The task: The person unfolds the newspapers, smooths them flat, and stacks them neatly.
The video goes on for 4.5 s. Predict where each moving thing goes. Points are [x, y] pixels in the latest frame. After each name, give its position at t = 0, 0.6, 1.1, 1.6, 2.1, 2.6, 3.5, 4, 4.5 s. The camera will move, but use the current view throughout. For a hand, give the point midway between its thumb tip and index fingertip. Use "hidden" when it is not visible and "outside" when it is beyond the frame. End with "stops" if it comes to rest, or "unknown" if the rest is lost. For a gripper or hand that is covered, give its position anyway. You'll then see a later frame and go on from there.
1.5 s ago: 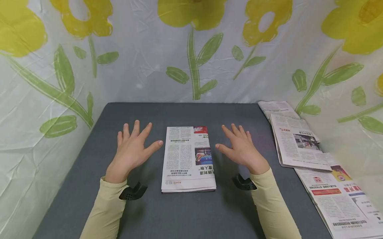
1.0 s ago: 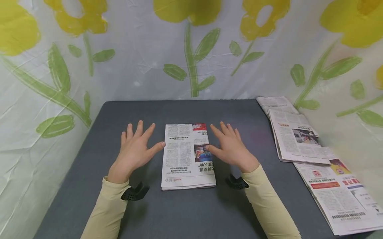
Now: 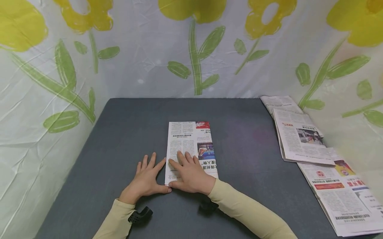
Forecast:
newspaper with city skyline photos: [191, 153] [191, 153] [191, 153] [192, 153] [191, 153] [191, 152] [206, 148] [213, 150] [217, 150]
right hand: [166, 171] [166, 174] [167, 169] [174, 157] [180, 151] [192, 144] [230, 142] [246, 150] [259, 146]

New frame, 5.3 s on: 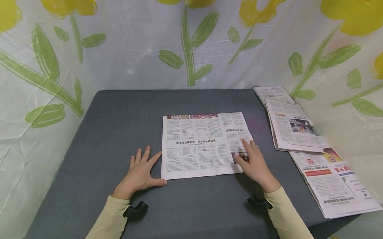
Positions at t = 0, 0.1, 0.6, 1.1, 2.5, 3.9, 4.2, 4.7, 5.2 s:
newspaper with city skyline photos: [209, 145] [209, 145] [209, 145] [210, 146] [198, 136] stops
right hand: [238, 148] [231, 152] unknown

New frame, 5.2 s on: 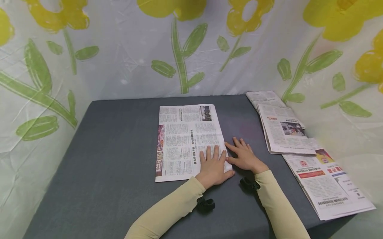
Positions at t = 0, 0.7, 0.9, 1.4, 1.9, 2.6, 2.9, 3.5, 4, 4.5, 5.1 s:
newspaper with city skyline photos: [191, 141] [191, 141] [191, 141] [181, 136] [161, 139] [159, 142] [158, 142] [158, 142] [158, 142] [156, 142] [156, 149]

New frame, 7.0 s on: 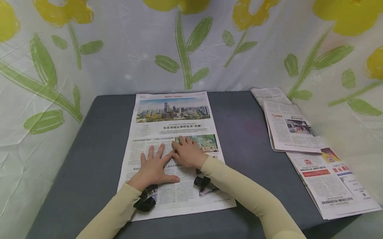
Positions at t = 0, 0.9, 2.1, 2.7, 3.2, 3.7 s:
newspaper with city skyline photos: [175, 146] [166, 147] stops
left hand: [173, 164] [162, 163] [111, 161] unknown
right hand: [169, 148] [158, 154] [119, 182] [119, 183] [123, 177] [127, 162]

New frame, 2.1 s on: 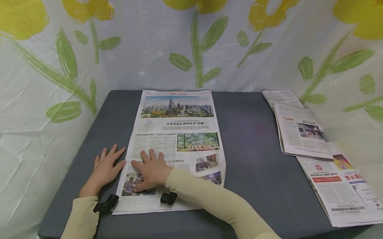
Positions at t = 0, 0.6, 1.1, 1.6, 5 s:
right hand: [130, 174] [130, 175] [135, 170] [139, 155] unknown

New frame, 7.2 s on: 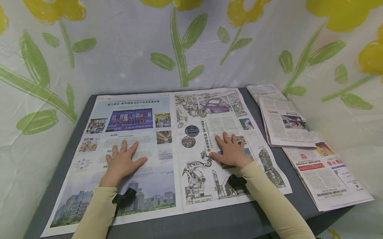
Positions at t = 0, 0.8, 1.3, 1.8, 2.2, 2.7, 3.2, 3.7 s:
folded newspaper with red heading and photo: [285, 122] [285, 122] [285, 123] [266, 107] [246, 90] [176, 124] [175, 139] [174, 139]

